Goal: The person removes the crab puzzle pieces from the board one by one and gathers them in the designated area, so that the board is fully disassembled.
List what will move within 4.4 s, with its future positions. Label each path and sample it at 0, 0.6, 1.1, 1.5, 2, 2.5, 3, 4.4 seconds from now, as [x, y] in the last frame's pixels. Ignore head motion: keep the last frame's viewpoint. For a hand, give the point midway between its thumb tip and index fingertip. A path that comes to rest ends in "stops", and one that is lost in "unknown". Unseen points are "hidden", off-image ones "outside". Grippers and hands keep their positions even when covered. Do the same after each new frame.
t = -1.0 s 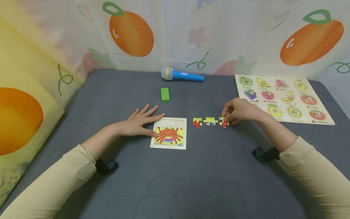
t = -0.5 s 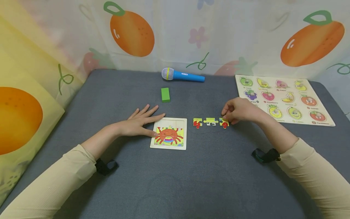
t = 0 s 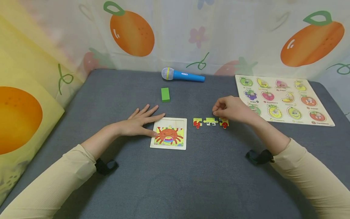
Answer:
right hand: [210, 114] [192, 119] [172, 124] [161, 128] [157, 131] stops

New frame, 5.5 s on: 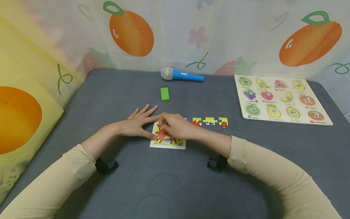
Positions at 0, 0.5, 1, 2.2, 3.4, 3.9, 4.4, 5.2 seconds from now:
yellow edge puzzle piece with crab's left side: [160, 130] [161, 127] [167, 124] [186, 124] [197, 133] stops
right hand: [158, 126] [158, 124] [164, 121] [184, 121] [196, 132] [197, 132] [197, 131] [190, 127]

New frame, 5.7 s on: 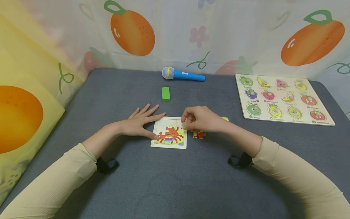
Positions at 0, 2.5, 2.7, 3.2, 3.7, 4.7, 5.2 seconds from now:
orange center puzzle piece with crab face: [170, 131] [171, 131] [171, 131] [171, 130] [171, 130] [180, 125] [190, 124]
right hand: [180, 126] [169, 130] [169, 130] [168, 126] [167, 124] [176, 119] [186, 119]

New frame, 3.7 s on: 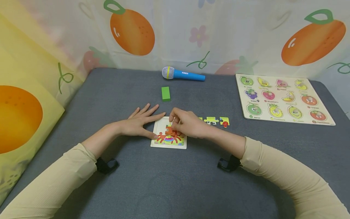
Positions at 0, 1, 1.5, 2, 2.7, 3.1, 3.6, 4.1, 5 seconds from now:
orange center puzzle piece with crab face: [171, 130] [180, 125] [190, 125] [202, 125] [213, 132] [213, 133] [213, 134] [213, 135] [212, 139]
right hand: [167, 124] [177, 119] [186, 119] [199, 120] [209, 125] [209, 127] [209, 129] [209, 129] [203, 126]

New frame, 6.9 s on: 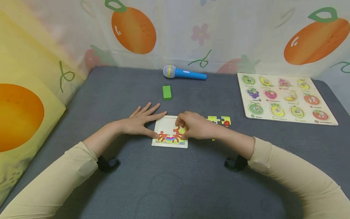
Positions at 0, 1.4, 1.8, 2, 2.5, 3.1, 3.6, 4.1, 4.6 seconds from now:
yellow edge puzzle piece with crab's right side: [179, 130] [180, 130] [180, 130] [180, 130] [181, 128] [193, 124] [208, 126] [219, 128] [226, 132]
right hand: [176, 133] [175, 130] [175, 130] [175, 129] [176, 127] [189, 123] [204, 123] [216, 125] [223, 129]

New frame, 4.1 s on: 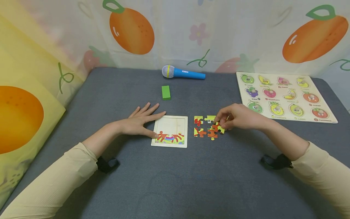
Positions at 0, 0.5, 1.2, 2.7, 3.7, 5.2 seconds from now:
yellow edge puzzle piece with crab's right side: [218, 128] [225, 131] stops
right hand: [215, 125] [222, 129] [223, 129] [215, 126] [184, 125] [161, 137]

